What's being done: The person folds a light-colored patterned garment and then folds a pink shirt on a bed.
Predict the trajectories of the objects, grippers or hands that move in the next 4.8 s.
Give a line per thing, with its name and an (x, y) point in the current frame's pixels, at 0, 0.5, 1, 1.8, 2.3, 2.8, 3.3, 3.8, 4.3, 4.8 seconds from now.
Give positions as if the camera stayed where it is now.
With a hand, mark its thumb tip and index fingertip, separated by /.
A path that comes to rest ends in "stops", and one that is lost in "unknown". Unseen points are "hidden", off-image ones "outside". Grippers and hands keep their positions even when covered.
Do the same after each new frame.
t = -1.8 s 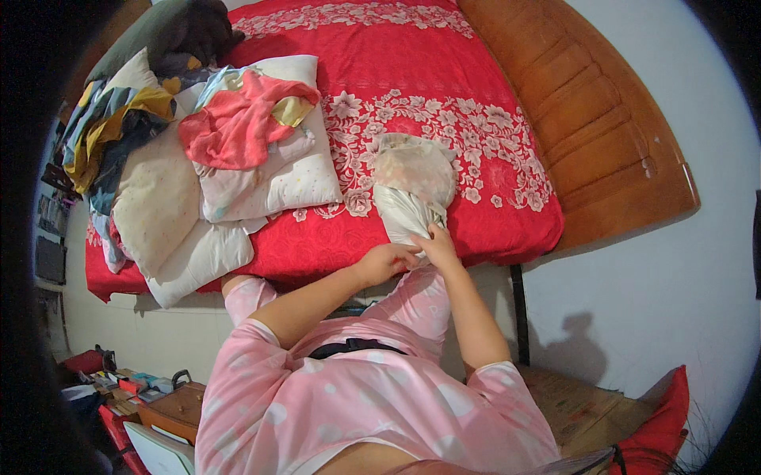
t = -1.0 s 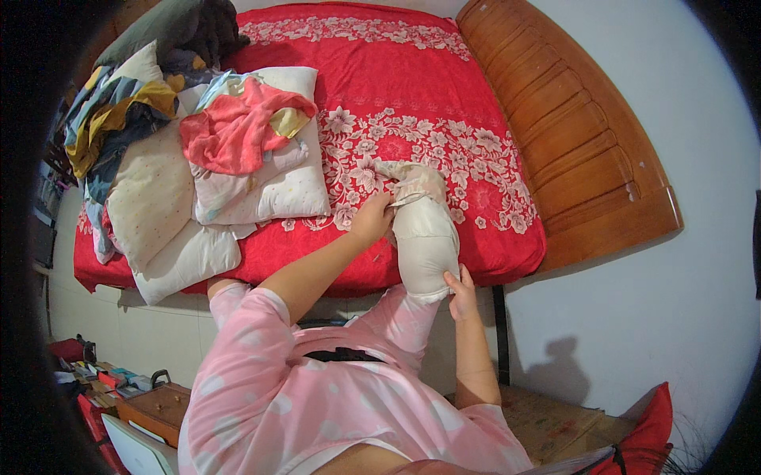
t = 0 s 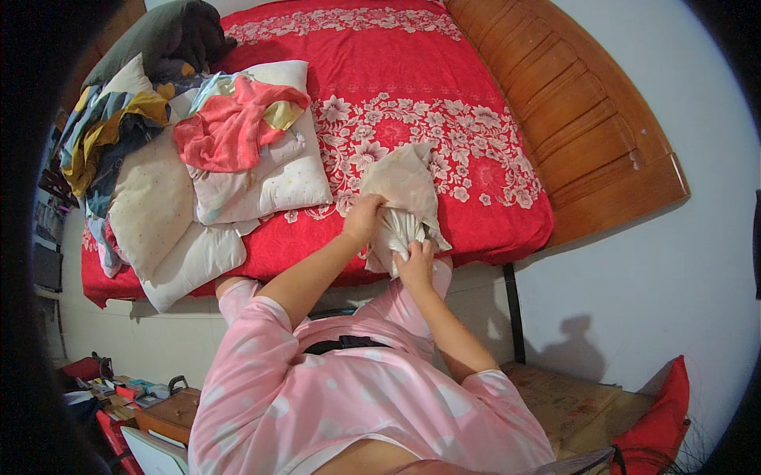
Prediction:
beige patterned pillowcase with ties: (402, 182) (398, 204) (405, 213) (386, 172) (383, 173) (383, 164) (386, 156) (386, 154) (383, 168) (380, 177)
small white pillow insert: (401, 233) hidden hidden (374, 222) (372, 219) (369, 201) (382, 180) (381, 181) (397, 211) (405, 222)
left hand: (384, 211)/(385, 204) (391, 242)/(393, 238) (372, 243)/(361, 213) (337, 202)/(339, 202) (356, 231)/(350, 219) (363, 233)/(367, 220) (369, 219)/(368, 200) (370, 227)/(371, 218) (354, 246)/(356, 236) (367, 247)/(366, 237)
right hand: (393, 255)/(408, 249) (417, 247)/(429, 233) (431, 268)/(426, 268) (410, 218)/(427, 203) (368, 253)/(364, 240) (385, 226)/(378, 200) (408, 186)/(407, 170) (406, 187)/(405, 178) (359, 228)/(350, 219) (372, 236)/(364, 235)

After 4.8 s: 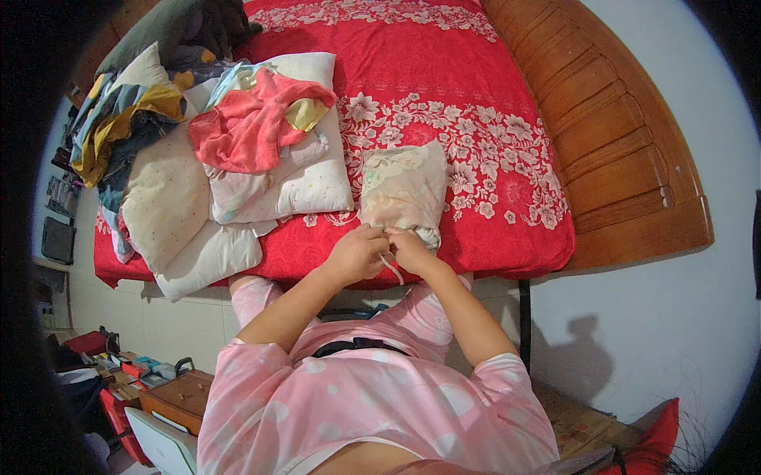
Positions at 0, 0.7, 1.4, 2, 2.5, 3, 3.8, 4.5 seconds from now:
beige patterned pillowcase with ties: (403, 189) (407, 200) (407, 198) (396, 217) stops
left hand: (384, 262)/(384, 253) (372, 257)/(375, 247) (392, 221)/(393, 213) (344, 247)/(343, 249) (373, 252)/(366, 261) (347, 226)/(343, 220) (375, 265)/(372, 260) (362, 253)/(357, 253)
right hand: (390, 248)/(382, 246) (453, 240)/(448, 238) (431, 242)/(438, 234) (434, 258)/(437, 247) (362, 277)/(366, 258) (373, 260)/(372, 255) (381, 247)/(376, 250) (363, 261)/(367, 253)

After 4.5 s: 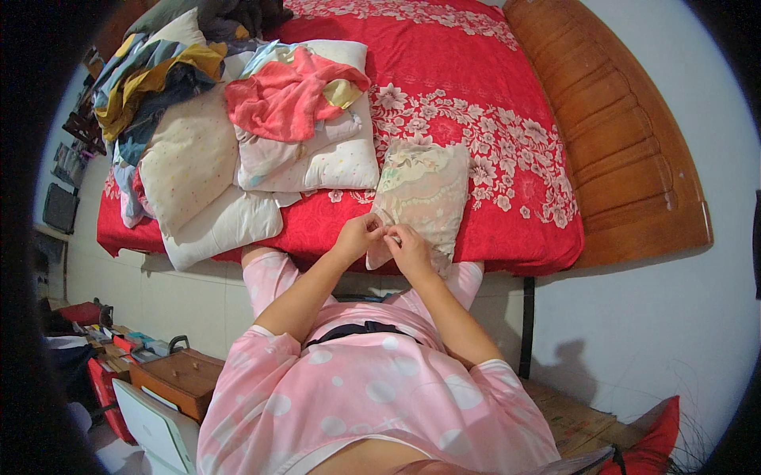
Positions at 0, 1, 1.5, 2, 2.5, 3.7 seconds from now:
left hand: (385, 231)/(380, 231) (387, 248)/(383, 236) (368, 218)/(364, 223) (383, 219)/(377, 220) (398, 238)/(404, 232) (391, 231)/(390, 234)
right hand: (388, 238)/(392, 230) (395, 243)/(391, 243) (400, 249)/(400, 250) (408, 245)/(407, 238) (407, 236)/(399, 237) (394, 244)/(399, 231)

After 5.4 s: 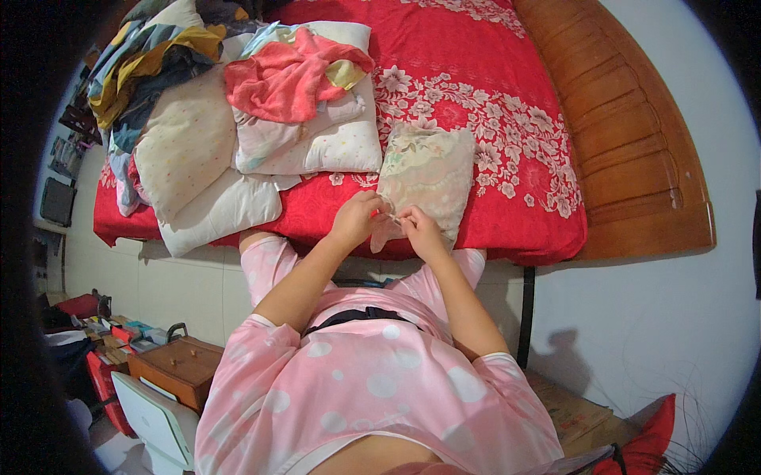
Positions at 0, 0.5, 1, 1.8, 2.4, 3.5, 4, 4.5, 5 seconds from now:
left hand: (384, 219)/(383, 212) (370, 216)/(366, 211) (403, 230)/(412, 220) (429, 198)/(429, 198) (445, 246)/(442, 236) (440, 228)/(433, 224) (443, 230)/(438, 227) (407, 193)/(397, 201) (453, 232)/(456, 233)
right hand: (402, 220)/(401, 220) (440, 236)/(441, 233) (413, 238)/(411, 249) (430, 257)/(430, 266) (458, 233)/(452, 240) (441, 237)/(443, 234) (453, 234)/(449, 235) (457, 246)/(456, 242) (454, 241)/(447, 243)

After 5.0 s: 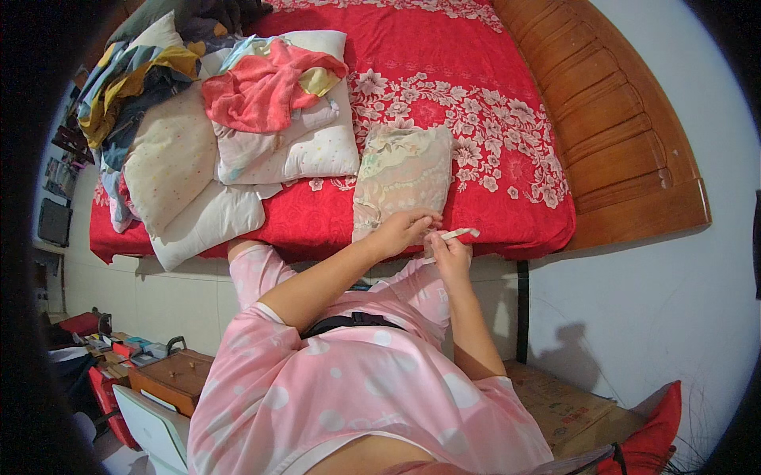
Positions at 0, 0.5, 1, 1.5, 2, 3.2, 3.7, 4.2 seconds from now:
left hand: (431, 229)/(434, 230) (418, 228)/(421, 225) (421, 244)/(422, 237) (419, 232)/(416, 235) (418, 235)/(416, 223) (419, 240)/(416, 231) (410, 237)/(404, 229) (378, 214)/(371, 185)
right hand: (433, 238)/(427, 241) (452, 235)/(467, 220) (446, 234)/(470, 212) (419, 241)/(426, 236) (425, 240)/(426, 231) (430, 237)/(427, 236) (432, 234)/(432, 233) (453, 226)/(455, 221)

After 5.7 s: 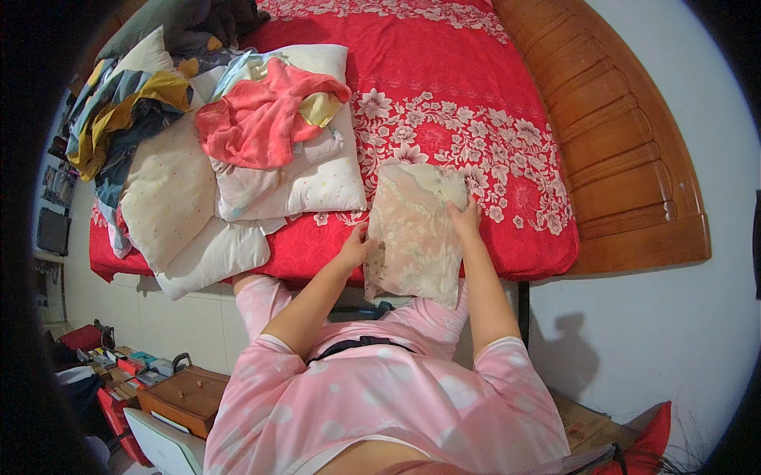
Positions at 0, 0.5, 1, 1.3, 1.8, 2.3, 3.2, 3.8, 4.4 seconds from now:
beige patterned pillowcase with ties: (415, 232) (421, 238) (425, 235) (438, 231) (531, 122) stops
coral pink cloth bundle: (262, 115) (262, 115) (262, 115) (262, 115) (262, 115) (262, 115) (271, 123) (285, 140) (325, 180)
left hand: (374, 238)/(370, 224) (376, 237)/(366, 222) (404, 228)/(395, 214) (424, 231)/(420, 213) (519, 126)/(505, 113) (450, 149)/(443, 144) (263, 198)/(249, 168) (271, 191)/(258, 179) (383, 252)/(387, 230)
right hand: (445, 205)/(463, 194) (454, 221)/(475, 212) (438, 255)/(449, 241) (464, 248)/(476, 233) (560, 137)/(580, 127) (488, 146)/(503, 133) (284, 185)/(281, 142) (306, 200)/(302, 181) (367, 243)/(368, 226)

